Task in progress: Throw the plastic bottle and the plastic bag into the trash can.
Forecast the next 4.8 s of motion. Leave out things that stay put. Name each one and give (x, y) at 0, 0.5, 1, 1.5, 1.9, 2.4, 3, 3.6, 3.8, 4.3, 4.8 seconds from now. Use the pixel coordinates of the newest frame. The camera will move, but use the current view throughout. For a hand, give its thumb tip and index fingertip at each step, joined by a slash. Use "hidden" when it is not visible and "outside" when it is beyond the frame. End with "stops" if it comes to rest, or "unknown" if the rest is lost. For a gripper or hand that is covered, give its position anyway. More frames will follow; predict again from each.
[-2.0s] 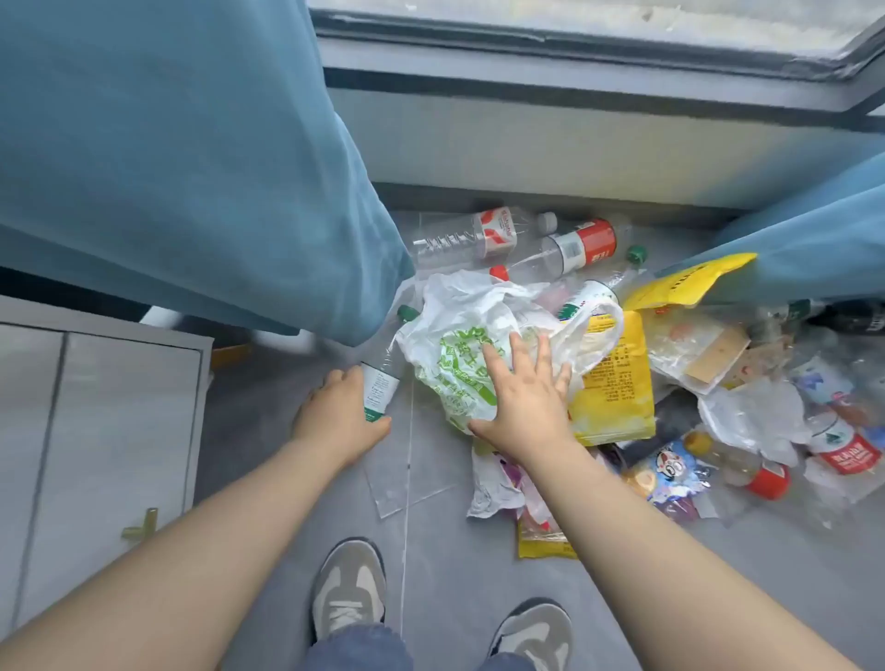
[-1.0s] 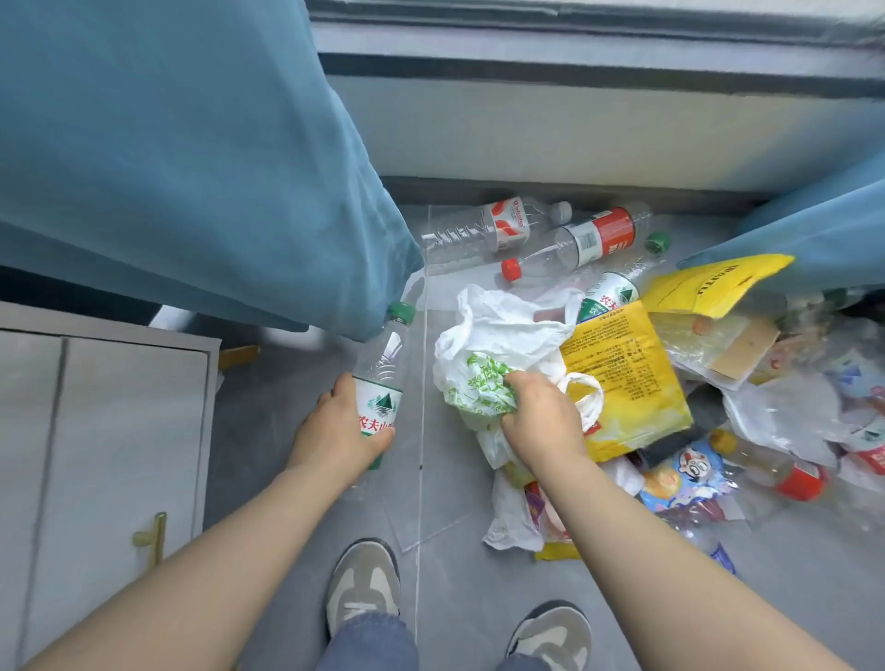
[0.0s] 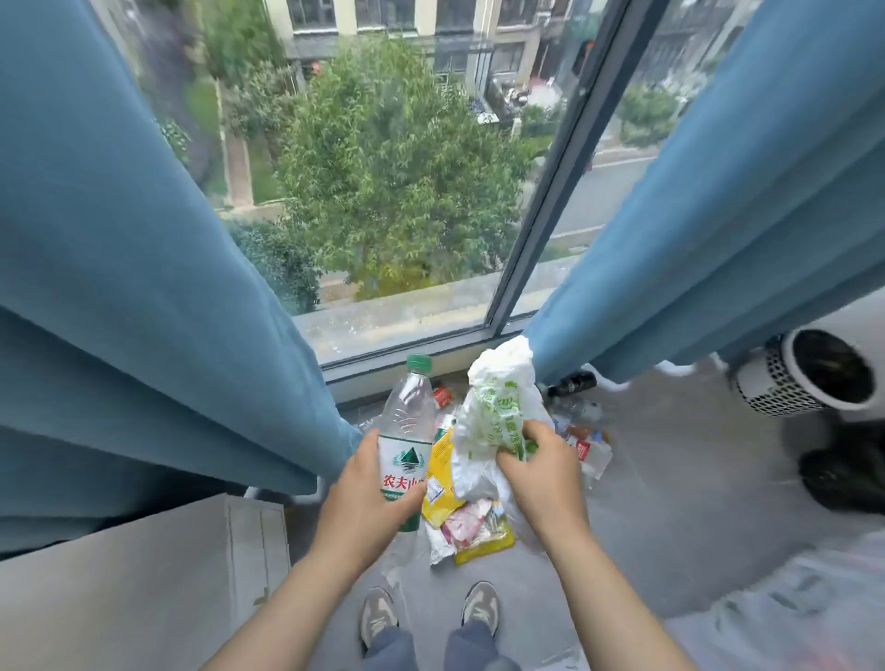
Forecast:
clear water bottle with green cap: (405, 450) (574, 340) outside outside outside outside outside outside (857, 345) (793, 373) (814, 384)
white plastic bag with green print: (498, 422) (884, 389) outside hidden outside outside outside outside outside outside outside
left hand: (427, 483)/(402, 445) (719, 397)/(718, 316) outside outside outside outside outside outside outside outside/(868, 343) (876, 358)/(860, 346)
right hand: (503, 454)/(502, 440) outside outside unknown

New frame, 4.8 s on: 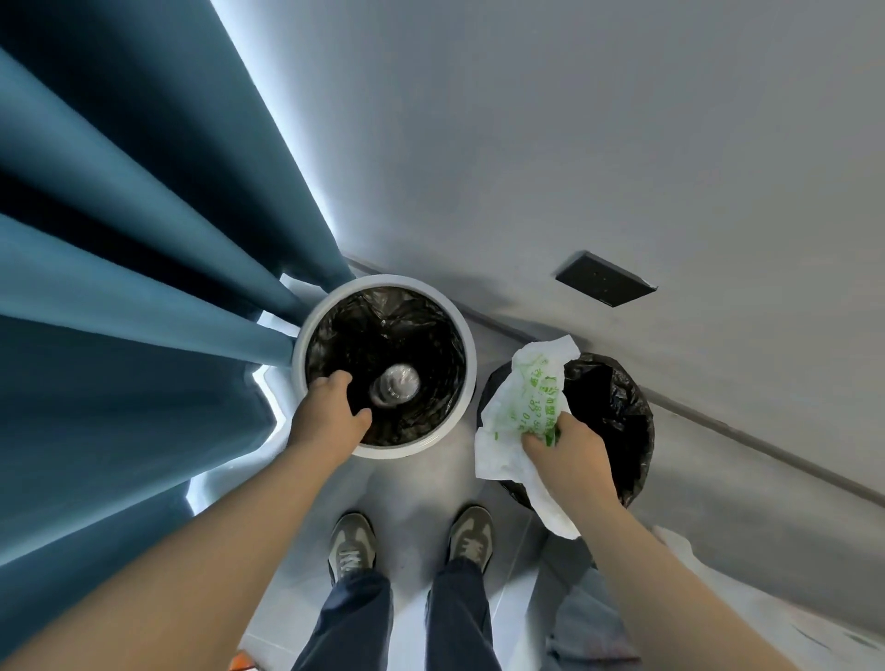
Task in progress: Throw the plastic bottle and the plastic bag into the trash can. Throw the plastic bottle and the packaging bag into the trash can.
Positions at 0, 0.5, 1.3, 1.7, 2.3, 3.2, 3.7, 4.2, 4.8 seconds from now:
white plastic bag with green print: (528, 422) (582, 462) (553, 431) (553, 428) (548, 425) (553, 478) (553, 478) hidden hidden
left hand: (368, 406)/(348, 376) (473, 438)/(466, 416) (506, 434)/(503, 406) (508, 432)/(503, 405) (510, 438)/(506, 405) (432, 634)/(423, 525) unknown
right hand: (531, 431)/(539, 434) (593, 472)/(605, 484) (544, 432)/(568, 430) (540, 466)/(545, 426) (546, 446)/(556, 420) (617, 569)/(586, 468) unknown

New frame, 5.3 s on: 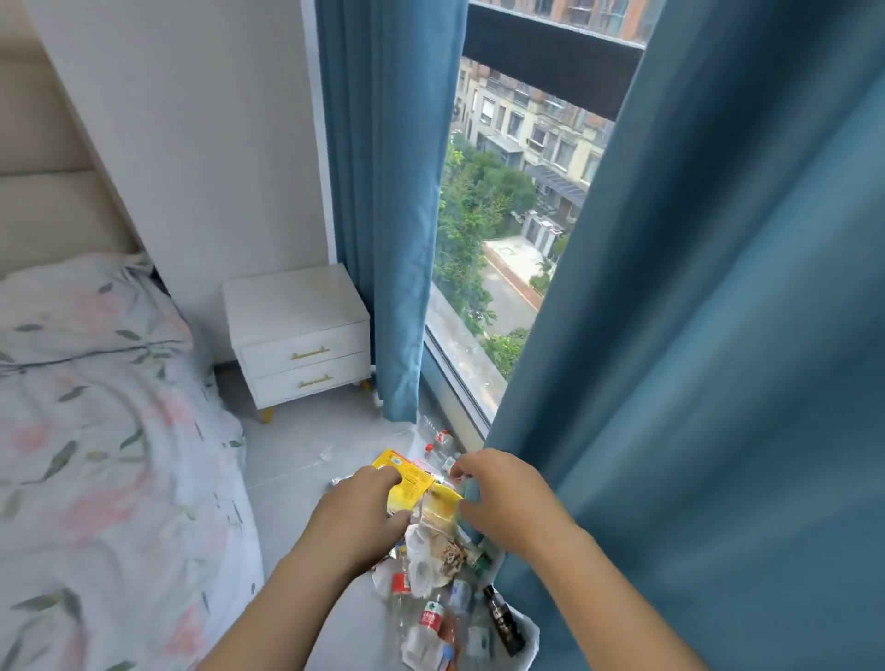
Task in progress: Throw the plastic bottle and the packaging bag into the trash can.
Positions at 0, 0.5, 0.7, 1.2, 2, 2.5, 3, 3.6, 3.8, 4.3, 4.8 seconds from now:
left hand: (409, 500)/(407, 475) (345, 457)/(342, 435) (310, 423)/(307, 405) (278, 362)/(279, 350) (298, 293)/(302, 288) (325, 271)/(334, 273) (364, 291)/(373, 293) (392, 312)/(397, 314) (390, 329)/(398, 333) (392, 389)/(399, 391) (395, 424)/(400, 424)
right hand: (460, 491)/(446, 461) (399, 453)/(385, 431) (361, 424)/(353, 406) (325, 375)/(322, 361) (336, 312)/(338, 304) (352, 305)/(362, 304) (383, 334)/(395, 335) (397, 360)/(407, 365) (399, 373)/(412, 382) (388, 436)/(395, 450) (385, 473)/(390, 491)

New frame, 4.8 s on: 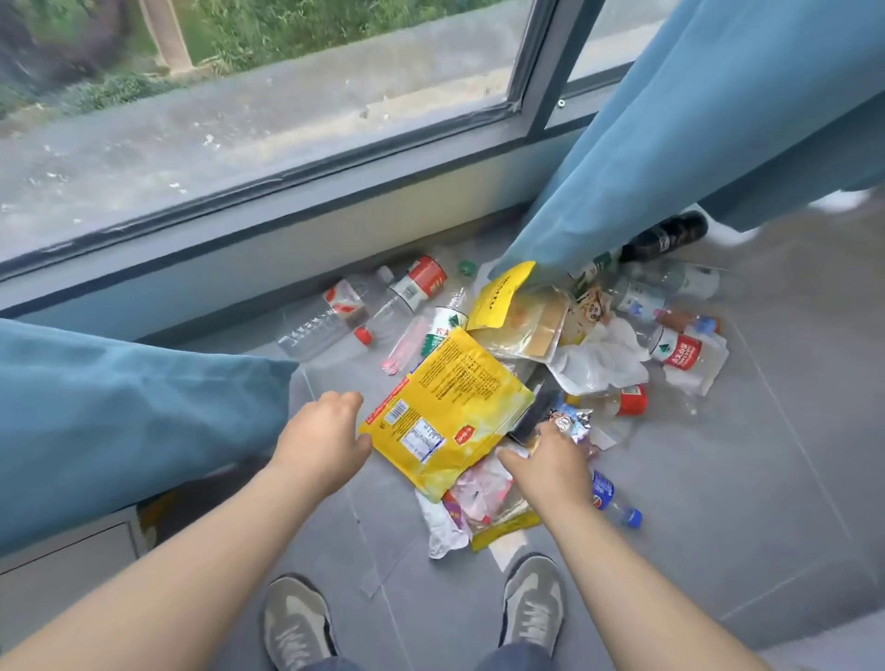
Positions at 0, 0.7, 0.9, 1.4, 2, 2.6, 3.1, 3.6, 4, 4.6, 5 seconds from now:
clear bottle with white cap and red-white label: (333, 311) (333, 311) (333, 311) (333, 311) (342, 356) (342, 404) (165, 417) hidden hidden hidden hidden
yellow packaging bag bunched with a white mailer: (447, 412) (422, 399) (414, 402) (419, 414) (422, 450) (454, 486) (593, 641) hidden hidden hidden hidden
left hand: (362, 426)/(352, 406) (359, 377)/(347, 350) (347, 369)/(334, 342) (336, 363)/(307, 318) (352, 386)/(323, 378) (350, 444)/(308, 430) unknown
right hand: (502, 448)/(535, 433) (449, 405)/(505, 400) (443, 394)/(501, 398) (455, 390)/(485, 405) (454, 432)/(460, 435) (482, 446)/(505, 458) unknown

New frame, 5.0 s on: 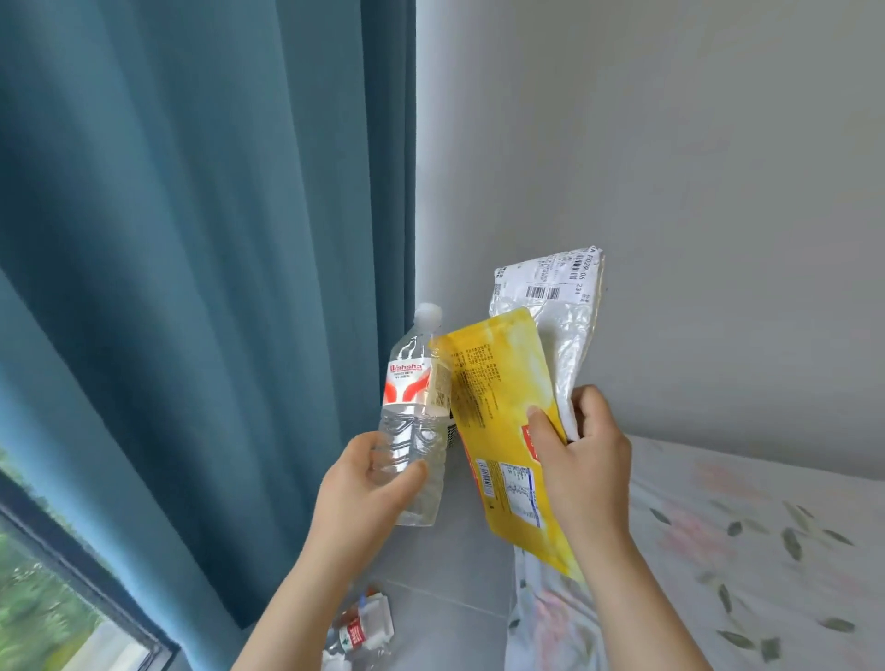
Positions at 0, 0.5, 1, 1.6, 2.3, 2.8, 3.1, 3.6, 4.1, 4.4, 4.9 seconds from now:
clear bottle with white cap and red-white label: (415, 415) (427, 360) (444, 316) (435, 304) (435, 322) (436, 361) (430, 386) (424, 417) (431, 413) stops
yellow packaging bag bunched with a white mailer: (517, 418) (507, 337) (521, 279) (492, 261) (491, 271) (493, 300) (484, 325) (477, 361) (478, 369) (481, 367) (492, 380)
left hand: (417, 464)/(403, 448) (428, 368)/(414, 351) (461, 305)/(448, 297) (448, 280)/(437, 278) (445, 283)/(438, 282) (449, 311)/(437, 315) (443, 335)/(431, 339) (438, 370)/(425, 374) (456, 366)/(449, 363) (476, 364)/(484, 350) (485, 375)/(482, 375)
right hand: (535, 410)/(561, 430) (523, 329)/(545, 339) (535, 272)/(548, 277) (503, 260)/(508, 259) (498, 268)/(502, 268) (498, 297)/(497, 290) (490, 321)/(488, 318) (482, 357)/(481, 356) (483, 366)/(484, 367) (485, 368)/(491, 370) (501, 377)/(507, 375)

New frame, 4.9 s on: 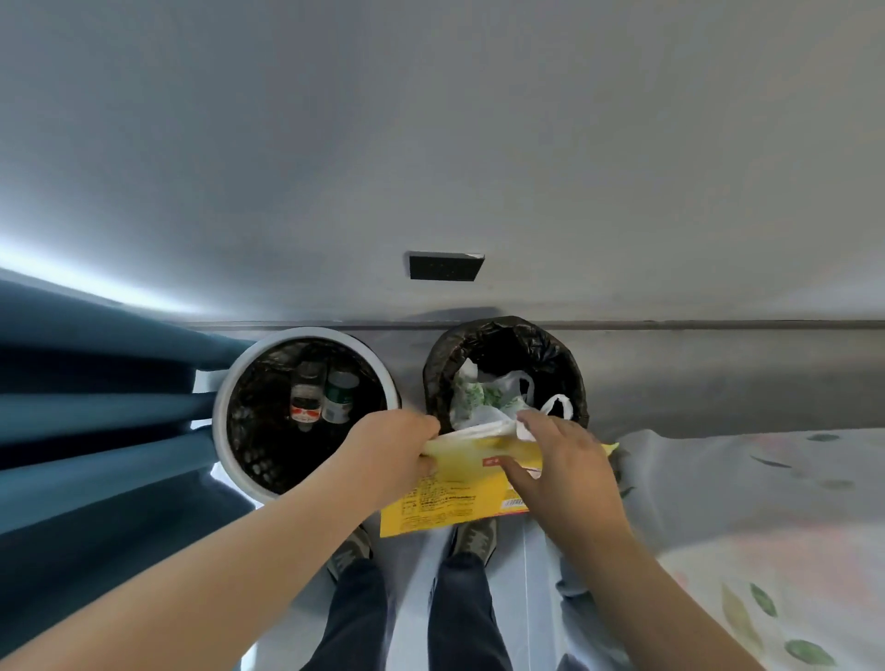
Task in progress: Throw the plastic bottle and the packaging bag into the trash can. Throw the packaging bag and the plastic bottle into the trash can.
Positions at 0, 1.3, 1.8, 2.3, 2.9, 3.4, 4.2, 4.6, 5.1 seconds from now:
yellow packaging bag bunched with a white mailer: (470, 477) (491, 426) (498, 416) (494, 396) (510, 389) (495, 395) (471, 475) (471, 475) hidden
left hand: (441, 451)/(428, 441) (479, 428)/(471, 427) (483, 418)/(477, 415) (460, 385)/(455, 401) (462, 389)/(457, 409) (465, 389)/(463, 407) (306, 542)/(294, 494) unknown
right hand: (499, 461)/(514, 424) (507, 439)/(513, 421) (513, 470)/(510, 421) (530, 413)/(523, 402) (559, 427)/(549, 394) (516, 433)/(522, 403) (464, 519)/(466, 443) unknown

